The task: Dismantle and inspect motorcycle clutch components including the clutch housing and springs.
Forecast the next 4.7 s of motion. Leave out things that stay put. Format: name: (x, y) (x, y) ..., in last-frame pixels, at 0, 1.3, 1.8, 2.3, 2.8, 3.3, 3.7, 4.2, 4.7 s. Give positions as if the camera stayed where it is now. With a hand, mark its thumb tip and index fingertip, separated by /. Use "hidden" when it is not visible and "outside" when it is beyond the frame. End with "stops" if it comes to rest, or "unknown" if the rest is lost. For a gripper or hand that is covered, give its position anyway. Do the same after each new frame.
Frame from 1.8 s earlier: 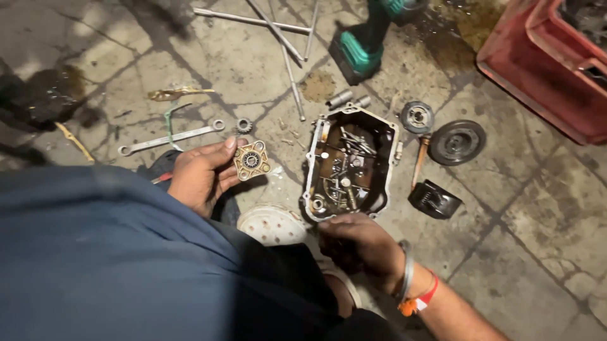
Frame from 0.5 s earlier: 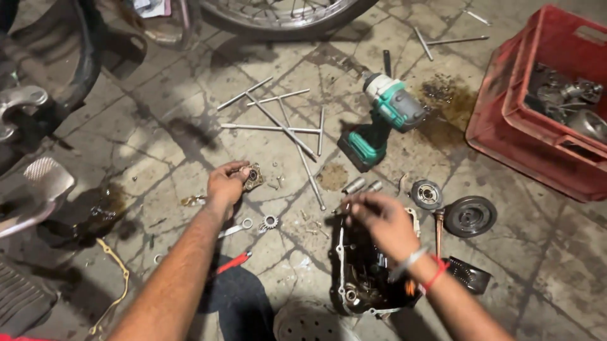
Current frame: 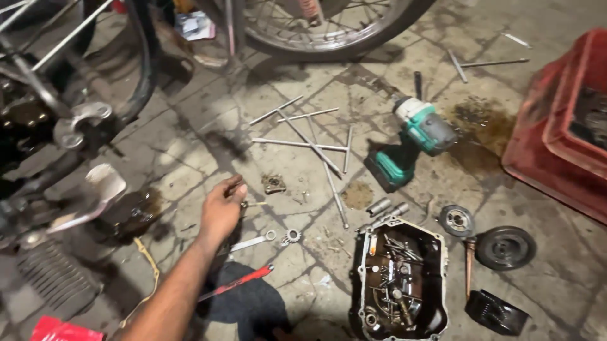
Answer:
dark cloth rag: (245, 301) (204, 232) (191, 226) (257, 227) (204, 238) (240, 285) (231, 295) stops
left hand: (242, 189)/(237, 178) (230, 239)/(250, 239) (243, 251)/(236, 232) (231, 277)/(261, 271) (229, 216)/(249, 219) (257, 279)/(233, 273) (255, 263)/(237, 254) (254, 267)/(236, 263) (253, 267)/(241, 264)
right hand: (273, 321)/(261, 315) (250, 244)/(252, 206) (243, 273)/(257, 209) (264, 294)/(264, 208) (237, 276)/(270, 220) (414, 306)/(411, 291) (453, 310)/(463, 299) (454, 309)/(462, 295) (509, 328)/(508, 317)

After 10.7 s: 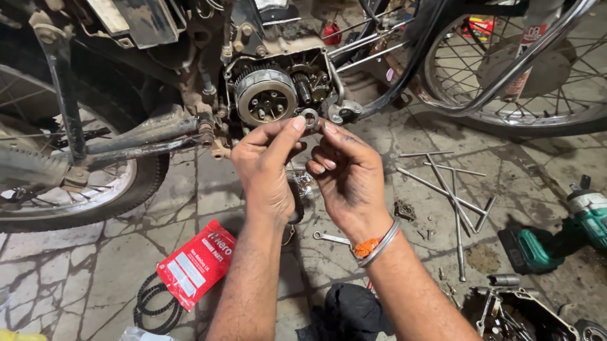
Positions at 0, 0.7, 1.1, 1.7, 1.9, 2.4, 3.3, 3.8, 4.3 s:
small metal washer: (309, 118) (310, 143) (275, 131) (269, 107) (268, 107) (267, 107) hidden hidden hidden
small clutch lock nut: hidden hidden hidden hidden hidden hidden hidden (284, 130) (274, 121)
left hand: (298, 124)/(296, 121) (302, 147)/(298, 137) (271, 133)/(270, 132) (263, 111)/(260, 110) (262, 113)/(257, 110) (267, 118)/(263, 106) (235, 128)/(242, 136) (263, 136)/(261, 130) (265, 125)/(265, 121)
right hand: (333, 129)/(321, 123) (317, 143)/(319, 139) (278, 137)/(280, 134) (274, 112)/(276, 112) (274, 109)/(278, 113) (275, 109)/(281, 104) (304, 142)/(304, 127) (294, 133)/(291, 125) (281, 127)/(282, 115)

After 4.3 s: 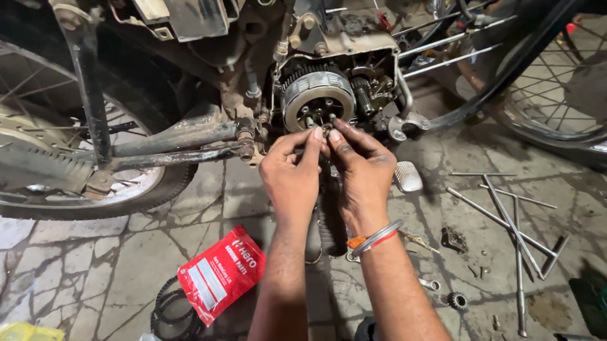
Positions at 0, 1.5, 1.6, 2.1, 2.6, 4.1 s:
small clutch lock nut: (327, 130) (320, 114) stops
left hand: (316, 135)/(315, 129) (305, 122)/(313, 122) (305, 122)/(312, 122) (295, 126)/(303, 129) (299, 128)/(303, 130) (303, 131)/(303, 135)
right hand: (334, 138)/(336, 123) (328, 120)/(334, 111) (327, 120)/(333, 110) (319, 125)/(331, 113) (319, 120)/(332, 111) (323, 127)/(331, 112)

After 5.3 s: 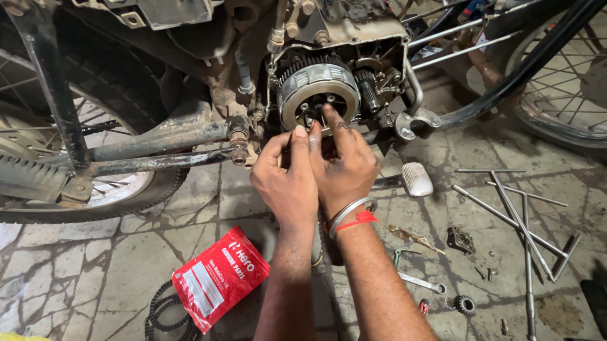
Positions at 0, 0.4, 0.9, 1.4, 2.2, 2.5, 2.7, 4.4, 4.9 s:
steel socket: hidden hidden hidden outside (575, 329) (602, 326) (605, 305) hidden hidden
left hand: (298, 132)/(299, 135) (297, 131)/(298, 136) (311, 133)/(312, 140) (517, 191)/(496, 188) (570, 326)/(550, 315) outside/(565, 300) (605, 276)/(581, 281) unknown
right hand: (315, 124)/(327, 113) (313, 126)/(326, 125) (356, 186)/(366, 187) outside outside/(600, 330) outside outside unknown

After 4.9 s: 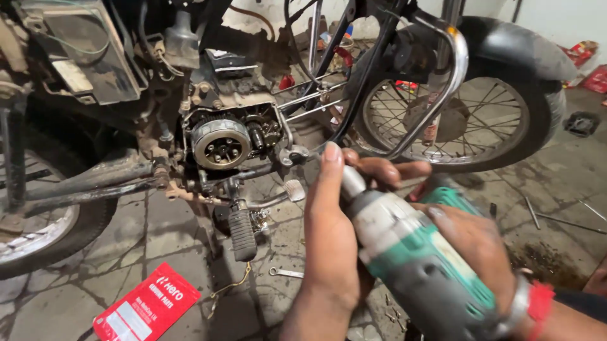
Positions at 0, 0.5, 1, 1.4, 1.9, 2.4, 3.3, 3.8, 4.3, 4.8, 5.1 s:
steel socket: (351, 182) (269, 159) (244, 172) (237, 189) (226, 172) (225, 164) (221, 164) stops
green cordless impact wrench: (432, 260) (338, 231) (311, 232) (301, 224) (282, 207) (277, 202) (270, 191) (270, 190) (269, 189) (263, 181) (264, 184)
left hand: (327, 151)/(365, 168) (272, 153)/(290, 167) (258, 169)/(267, 179) (252, 184)/(259, 190) (235, 175)/(242, 187) (231, 167)/(242, 175) (221, 166)/(239, 167) (220, 165)/(241, 165) stops
right hand: (420, 249)/(415, 227) (338, 234)/(333, 205) (315, 239)/(310, 212) (303, 229)/(291, 205) (276, 206)/(271, 189) (270, 201)/(264, 182) (262, 191)/(257, 173) (265, 190)/(259, 174) (262, 190)/(254, 171) (254, 185)/(254, 173) (256, 189)/(249, 168)

